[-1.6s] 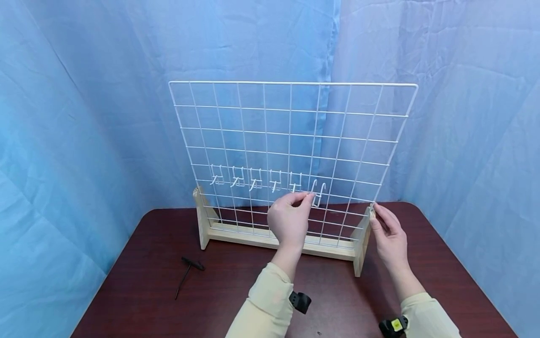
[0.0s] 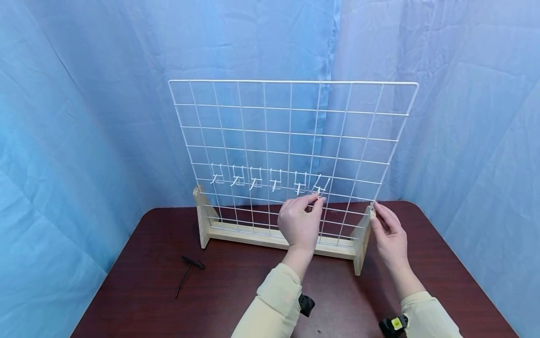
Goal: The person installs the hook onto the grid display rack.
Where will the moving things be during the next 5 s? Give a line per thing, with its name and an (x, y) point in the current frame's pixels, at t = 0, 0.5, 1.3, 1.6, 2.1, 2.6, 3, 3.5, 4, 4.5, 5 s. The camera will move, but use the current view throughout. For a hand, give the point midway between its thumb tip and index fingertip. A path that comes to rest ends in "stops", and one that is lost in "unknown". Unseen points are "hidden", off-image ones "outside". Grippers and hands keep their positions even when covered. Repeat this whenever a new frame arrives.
left hand: (324, 193) (320, 187) (324, 192) (323, 198) (319, 212) (311, 226) (300, 234) (282, 238) (259, 238) (232, 237) (202, 247)

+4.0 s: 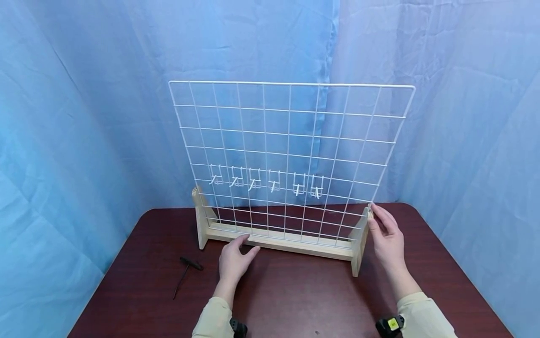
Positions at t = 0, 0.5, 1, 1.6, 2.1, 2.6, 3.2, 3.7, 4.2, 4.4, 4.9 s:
black wire hook: (187, 269) (187, 269) (187, 269) (187, 269) (187, 269) (187, 269) (187, 269) (189, 266) (192, 268) (194, 270) (198, 276)
left hand: (258, 239) (231, 238) (200, 247) (183, 258) (186, 262) (190, 272) (191, 275) (190, 273) (191, 273) (192, 274) (195, 276)

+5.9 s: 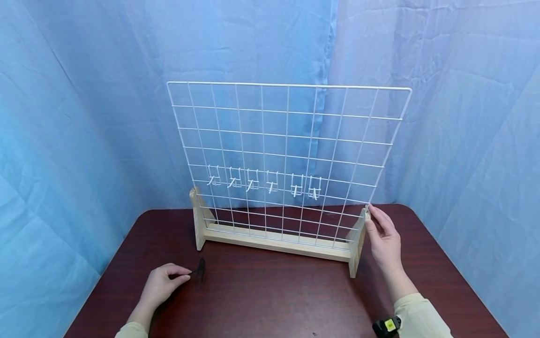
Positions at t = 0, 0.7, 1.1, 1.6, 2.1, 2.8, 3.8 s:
black wire hook: (199, 270) (209, 259) (213, 244) (216, 231) (219, 225) (221, 208) (223, 208)
left hand: (196, 272) (207, 261) (210, 250) (212, 235) (215, 226) (218, 212) (222, 214)

